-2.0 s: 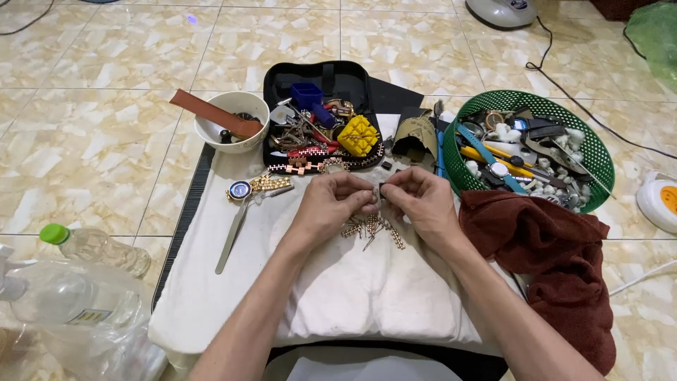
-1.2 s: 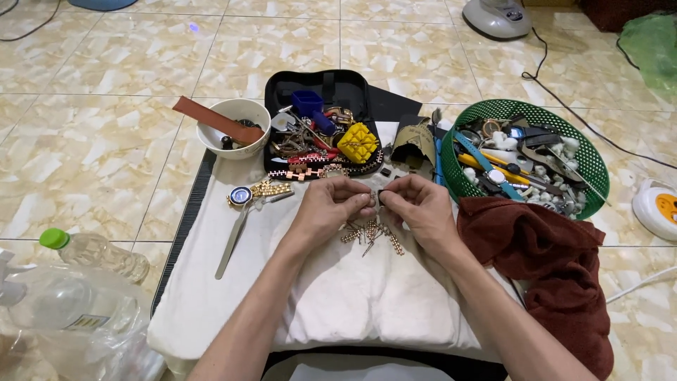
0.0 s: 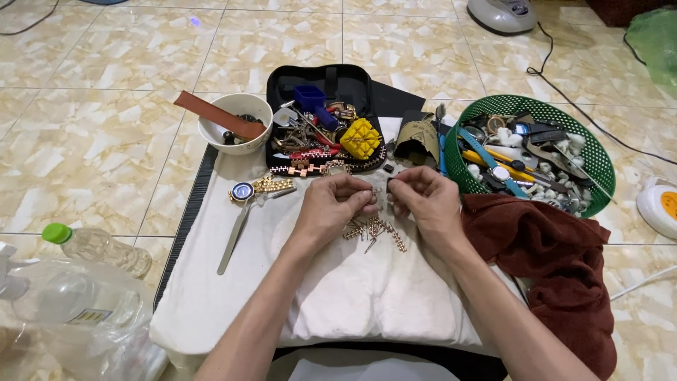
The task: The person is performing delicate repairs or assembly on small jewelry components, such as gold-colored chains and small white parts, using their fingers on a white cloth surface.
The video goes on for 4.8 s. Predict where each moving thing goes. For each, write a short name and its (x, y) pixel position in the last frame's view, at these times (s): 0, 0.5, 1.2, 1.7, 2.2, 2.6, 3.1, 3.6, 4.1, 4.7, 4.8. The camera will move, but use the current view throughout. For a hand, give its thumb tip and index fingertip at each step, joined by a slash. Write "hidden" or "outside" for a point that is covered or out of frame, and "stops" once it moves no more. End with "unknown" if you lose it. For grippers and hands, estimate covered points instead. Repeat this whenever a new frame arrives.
small dark abrasive pad: (389, 185) (383, 189) (383, 187) (381, 188) (382, 187) (381, 190) (378, 194) (379, 192) stops

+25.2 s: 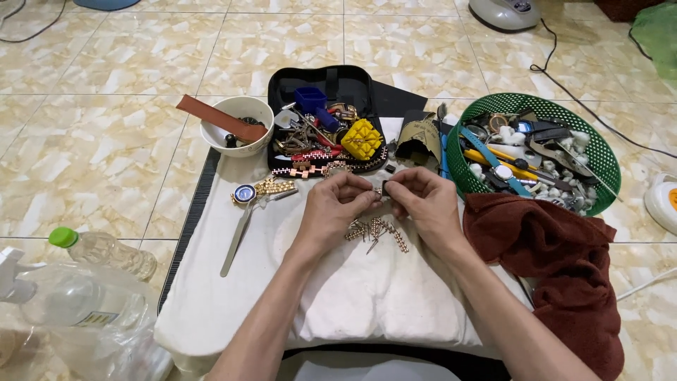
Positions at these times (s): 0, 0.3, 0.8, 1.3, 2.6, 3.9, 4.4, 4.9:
right hand: (386, 189)/(387, 183) (386, 187)/(388, 181) (382, 192)/(384, 186) (397, 180)/(399, 173) (388, 185)/(390, 179) (382, 190)/(384, 185) stops

